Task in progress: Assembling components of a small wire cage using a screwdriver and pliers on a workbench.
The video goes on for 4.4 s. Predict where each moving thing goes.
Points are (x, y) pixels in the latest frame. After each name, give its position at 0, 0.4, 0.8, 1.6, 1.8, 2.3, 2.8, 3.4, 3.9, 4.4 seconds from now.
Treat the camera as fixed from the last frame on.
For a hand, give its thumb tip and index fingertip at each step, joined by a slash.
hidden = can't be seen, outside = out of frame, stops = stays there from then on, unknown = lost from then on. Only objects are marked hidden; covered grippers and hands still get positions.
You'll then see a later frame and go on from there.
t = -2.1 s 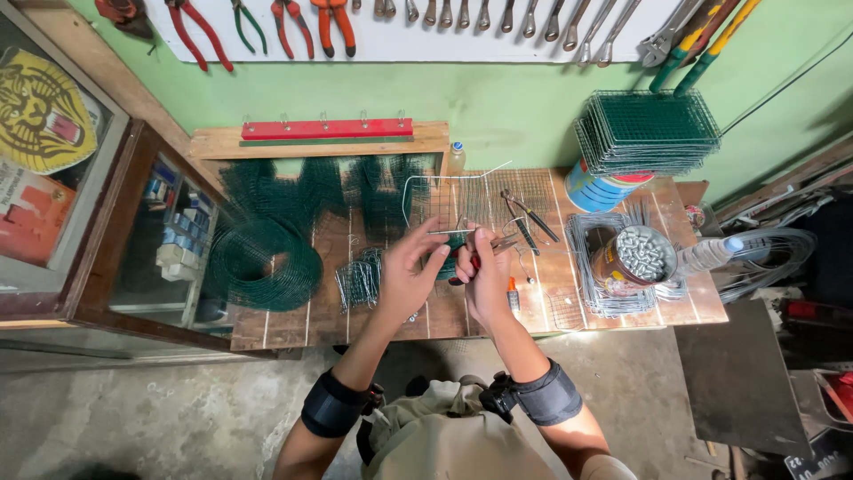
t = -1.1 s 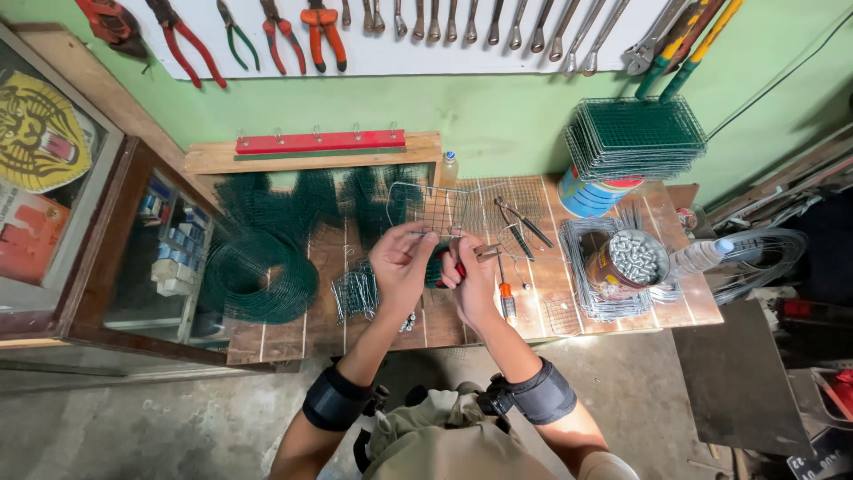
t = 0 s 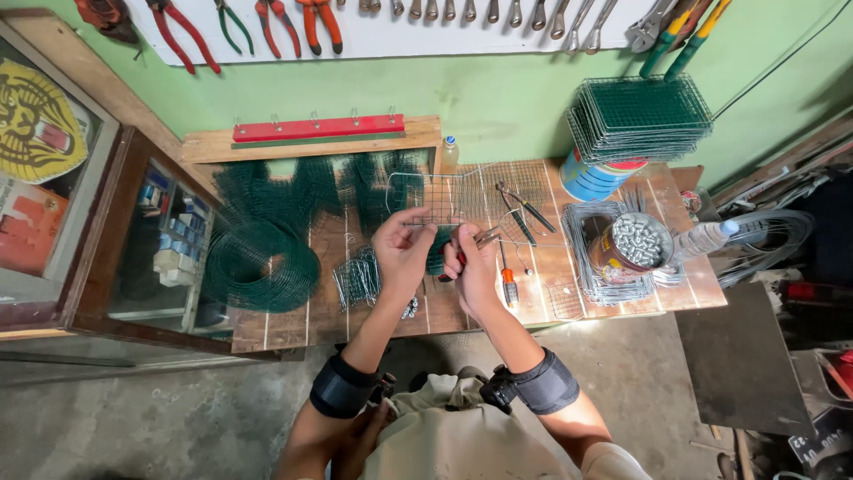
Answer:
wire mesh panel with bent wire frame: (429, 200) (426, 200) (423, 201) (413, 224) (409, 226) (401, 229) (400, 234) (410, 232) (411, 228) (404, 226)
small red-handled pliers: (472, 247) (474, 244) (472, 246) (463, 265) (471, 265) (467, 269) (469, 270) (479, 267) (481, 262) (479, 257)
left hand: (433, 227)/(427, 210) (442, 238)/(433, 201) (435, 238)/(429, 202) (428, 252)/(423, 229) (423, 258)/(416, 232) (420, 259)/(410, 236) (419, 260)/(414, 245) (426, 262)/(421, 240) (428, 252)/(425, 241) (438, 259)/(421, 226)
right hand: (466, 227)/(453, 224) (467, 226)/(456, 225) (464, 226)/(449, 226) (458, 247)/(443, 244) (460, 253)/(448, 252) (454, 258)/(440, 259) (453, 258)/(439, 261) (463, 259)/(454, 258) (464, 254)/(455, 255) (460, 250)/(451, 254)

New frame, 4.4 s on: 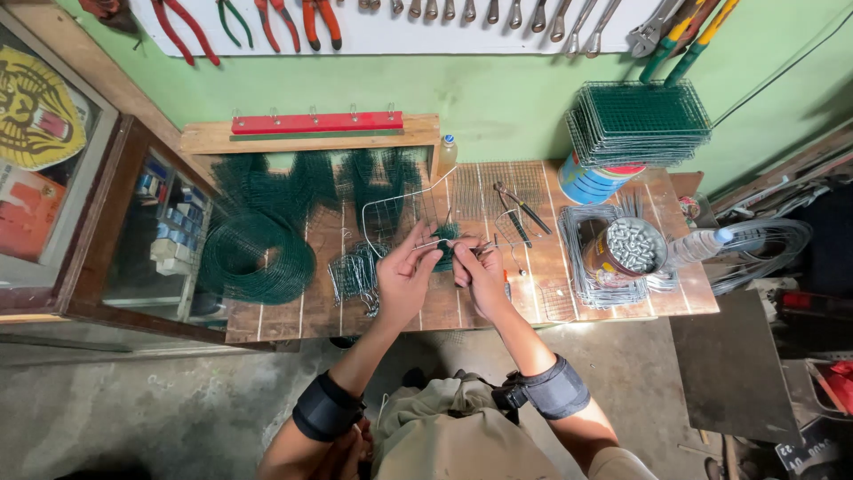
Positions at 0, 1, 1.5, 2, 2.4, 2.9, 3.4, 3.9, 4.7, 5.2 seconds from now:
wire mesh panel with bent wire frame: (404, 220) (416, 215) (412, 210) (418, 206) (418, 204) (413, 208) (418, 210) (415, 233) (399, 244) (384, 233)
small red-handled pliers: (478, 253) (487, 252) (487, 249) (490, 250) (492, 249) (486, 250) (489, 252) (502, 258) (496, 258) (518, 251)
left hand: (437, 254)/(422, 220) (443, 245)/(436, 217) (440, 240)/(433, 215) (444, 232)/(444, 214) (445, 236)/(445, 208) (437, 232)/(441, 217) (448, 241)/(445, 209) (411, 228)/(390, 186) (364, 238)/(396, 199) (343, 222)/(385, 178)
right hand: (460, 246)/(451, 249) (468, 244)/(458, 248) (466, 241)/(457, 244) (468, 240)/(459, 242) (471, 239)/(461, 241) (465, 243)/(455, 244) (469, 244)/(460, 248) (490, 248)/(486, 256) (484, 254)/(478, 238) (509, 256)/(515, 243)

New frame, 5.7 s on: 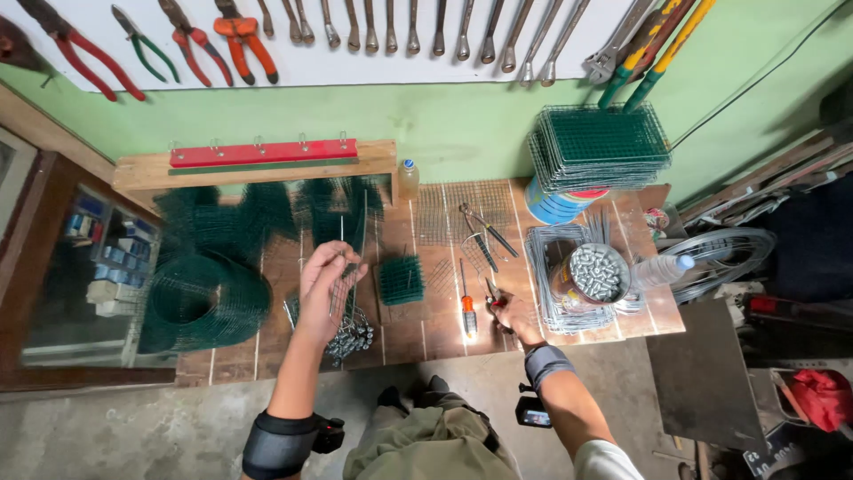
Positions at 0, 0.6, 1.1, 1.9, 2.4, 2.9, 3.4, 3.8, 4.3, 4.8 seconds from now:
wire mesh panel with bent wire frame: (340, 273) (364, 276) (398, 271) (413, 274) (420, 279) (425, 284) (422, 289) stops
small red-handled pliers: (496, 301) (498, 297) (511, 310) stops
orange-handled screwdriver: (467, 303) (467, 303) (473, 299) (498, 264) (511, 273) (524, 281) (526, 283) (526, 292) (522, 286) (524, 294)
left hand: (340, 260)/(345, 249) (370, 254)/(366, 240) (404, 243)/(405, 228) (416, 254)/(418, 233) (428, 254)/(429, 234) (435, 260)/(440, 243) (435, 265)/(442, 250) (440, 270)/(444, 255) (439, 268)/(442, 258) (435, 264)/(439, 258)
right hand: (487, 303)/(496, 296) (488, 301)/(495, 290) (471, 320)/(475, 296) (503, 274)/(489, 272) (518, 276)/(509, 286) (530, 280)/(506, 282) (535, 283)/(505, 271) (532, 291)/(494, 273) (519, 290)/(493, 268) (519, 297)/(485, 269)

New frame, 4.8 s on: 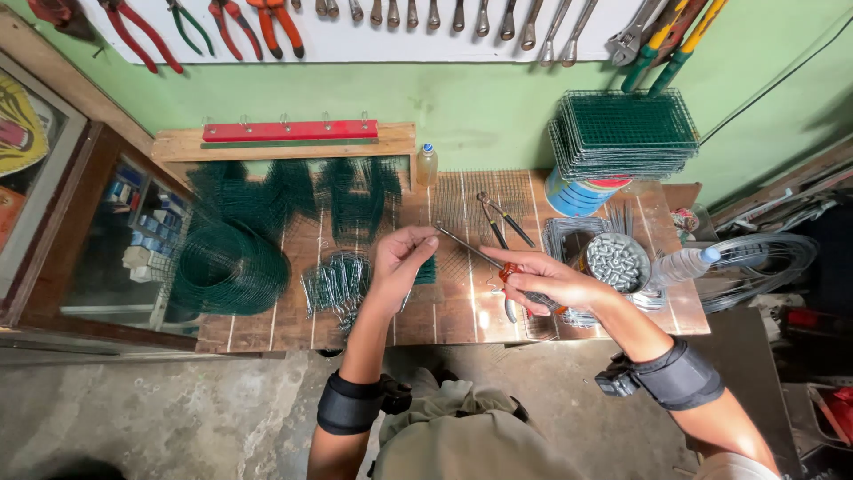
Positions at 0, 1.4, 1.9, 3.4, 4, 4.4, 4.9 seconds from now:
wire mesh panel with bent wire frame: (413, 271) (422, 267) (419, 262) (437, 259) (438, 269) (435, 288) (441, 290)
orange-handled screwdriver: (508, 271) (518, 265) (523, 254) (510, 220) (528, 240) (529, 246) (514, 240)
left hand: (432, 242)/(437, 237) (433, 239)/(441, 226) (440, 237)/(441, 232) (453, 229)/(451, 222) (445, 233)/(442, 222) (441, 251)/(447, 244) (443, 257)/(445, 252)
right hand: (512, 278)/(479, 249) (521, 275)/(489, 248) (527, 256)/(490, 237) (514, 233)/(498, 210) (528, 256)/(497, 232) (530, 255)/(497, 239) (515, 256)/(491, 231)

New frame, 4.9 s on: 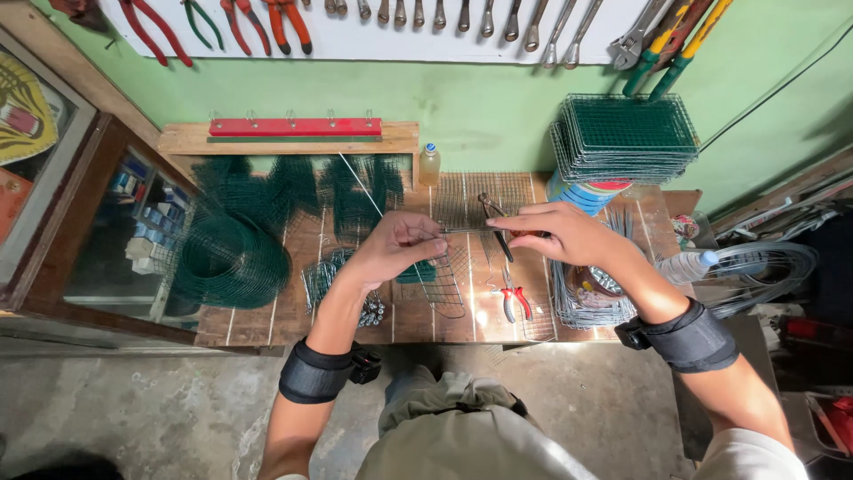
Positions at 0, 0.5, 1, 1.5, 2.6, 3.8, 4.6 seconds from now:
wire mesh panel with bent wire frame: (440, 280) (450, 278) (465, 263) (478, 259) (467, 222) (411, 235) (376, 232)
small red-handled pliers: (513, 297) (513, 297) (513, 297) (513, 297) (513, 297) (505, 285) (495, 239)
orange-handled screwdriver: (512, 232) (515, 204) (522, 189) (534, 182) (524, 200) (463, 276) (463, 276)
left hand: (442, 248)/(444, 243) (451, 243)/(453, 239) (461, 217)/(467, 215) (473, 208)/(481, 207) (468, 221)/(462, 214) (422, 224)/(406, 192) (383, 222)/(369, 193)
right hand: (513, 248)/(489, 223) (505, 204)/(494, 206) (512, 174)/(505, 187) (523, 179)/(519, 180) (500, 199)/(520, 189) (493, 296)/(504, 277) (501, 232)/(499, 229)

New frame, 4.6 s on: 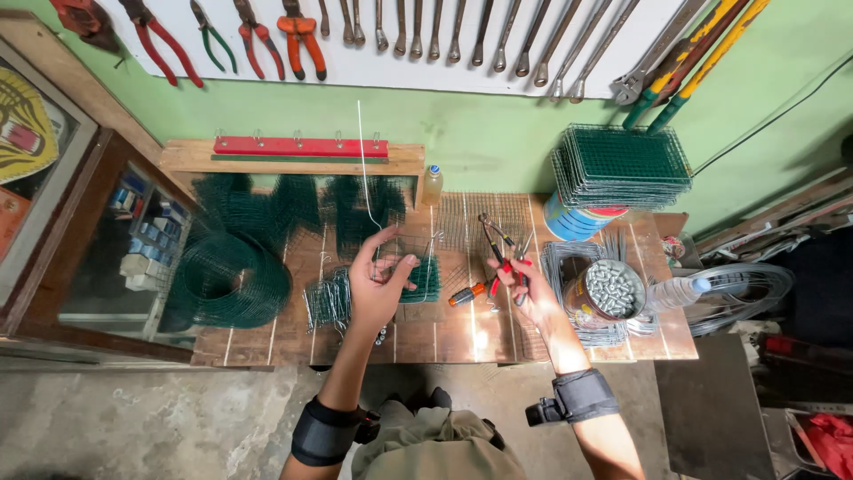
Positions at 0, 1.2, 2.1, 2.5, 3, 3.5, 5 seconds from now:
wire mesh panel with bent wire frame: (403, 268) (375, 284) (375, 304) (374, 309) (370, 306) (351, 299) (362, 296)
small red-handled pliers: (509, 269) (433, 265) (436, 274) (436, 275) (432, 264) (412, 271) (431, 283)
left hand: (410, 259)/(396, 228) (380, 272)/(369, 236) (387, 292)/(376, 255) (387, 298)/(374, 260) (381, 296)/(367, 260) (368, 281)/(355, 255) (373, 287)/(358, 249)
right hand: (517, 263)/(514, 260) (414, 267)/(426, 259) (420, 265)/(432, 268) (426, 265)/(430, 269) (430, 259)/(434, 254) (391, 278)/(396, 263) (411, 293)/(419, 288)

